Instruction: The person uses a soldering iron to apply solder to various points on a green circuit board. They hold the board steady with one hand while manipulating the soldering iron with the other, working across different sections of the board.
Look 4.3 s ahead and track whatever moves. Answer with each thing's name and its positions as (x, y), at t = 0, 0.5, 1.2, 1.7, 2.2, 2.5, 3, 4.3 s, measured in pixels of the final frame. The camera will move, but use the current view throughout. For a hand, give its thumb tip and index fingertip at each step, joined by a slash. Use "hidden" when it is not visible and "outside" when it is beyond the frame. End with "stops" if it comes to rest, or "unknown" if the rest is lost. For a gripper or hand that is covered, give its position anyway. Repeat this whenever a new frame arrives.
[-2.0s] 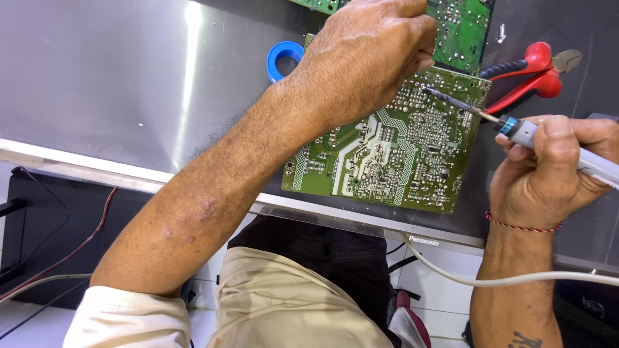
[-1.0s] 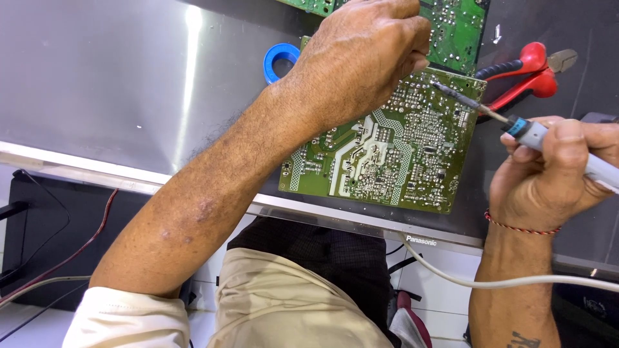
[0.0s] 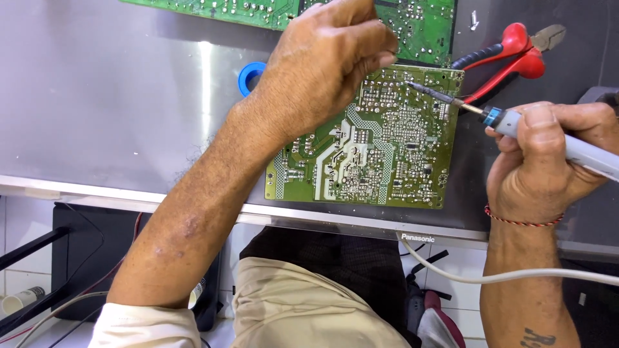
thin solder wire: (399, 60) (398, 65) (397, 71) stops
left hand: (391, 50)/(384, 48) (382, 33)/(383, 42) (396, 53)/(383, 51) (402, 52)/(386, 59) (404, 60)/(387, 58) (399, 57)/(387, 56) (398, 56)/(387, 55) (393, 49)/(386, 53)

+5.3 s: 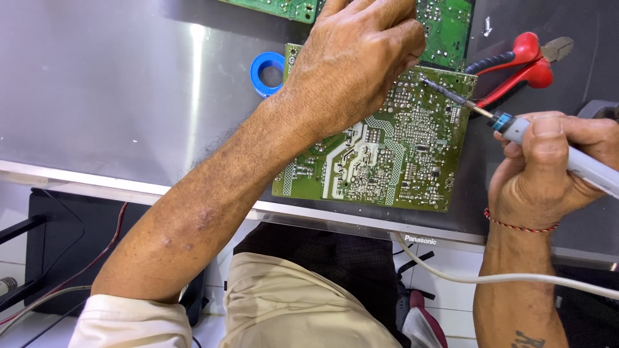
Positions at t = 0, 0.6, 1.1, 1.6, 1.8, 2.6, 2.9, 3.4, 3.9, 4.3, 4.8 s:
grey soldering iron: (519, 130) (541, 130) (538, 122) (535, 124) (530, 122) (523, 118) (515, 124) (510, 125) stops
thin solder wire: (419, 72) (430, 35) hidden hidden hidden (394, 68) (390, 78) stops
left hand: (415, 49)/(407, 48) (427, 28)/(409, 24) (403, 20)/(390, 23) (378, 35)/(368, 34) (373, 38)/(375, 50) (376, 55)/(375, 70) (377, 64)/(371, 79) (368, 64)/(372, 80) (374, 65)/(366, 85) (372, 66)/(365, 85) (367, 67)/(365, 86)
right hand: (546, 122)/(550, 134) (575, 126)/(573, 136) (560, 121)/(568, 136) (556, 113)/(566, 133) (549, 112)/(559, 130) (543, 101)/(551, 118) (524, 114)/(533, 122) (520, 111)/(528, 126) (520, 113)/(528, 129) (518, 113)/(526, 130) (519, 116)/(529, 135)

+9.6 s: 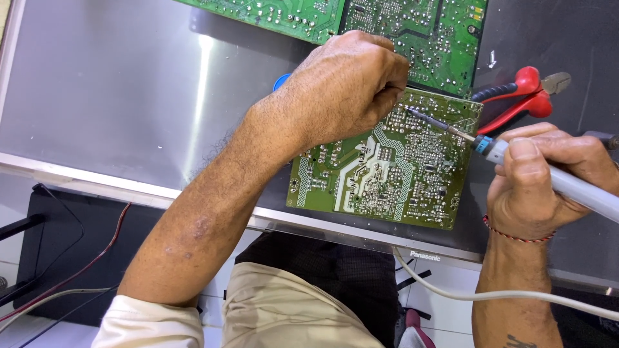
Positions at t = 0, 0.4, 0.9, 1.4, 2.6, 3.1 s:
grey soldering iron: (506, 155) (506, 156) (507, 153) (508, 154) (514, 144) (506, 145)
thin solder wire: (401, 103) (402, 103) (401, 103) (402, 102) (414, 91) (408, 93)
left hand: (385, 86)/(380, 103) (386, 87)/(385, 102) (390, 87)/(384, 99) (381, 86)/(379, 101) (393, 83)/(397, 92) (388, 83)/(386, 97)
right hand: (520, 145)/(533, 162) (521, 143)/(535, 164) (522, 140)/(534, 162) (523, 142)/(538, 161) (525, 138)/(533, 142) (518, 142)/(531, 146)

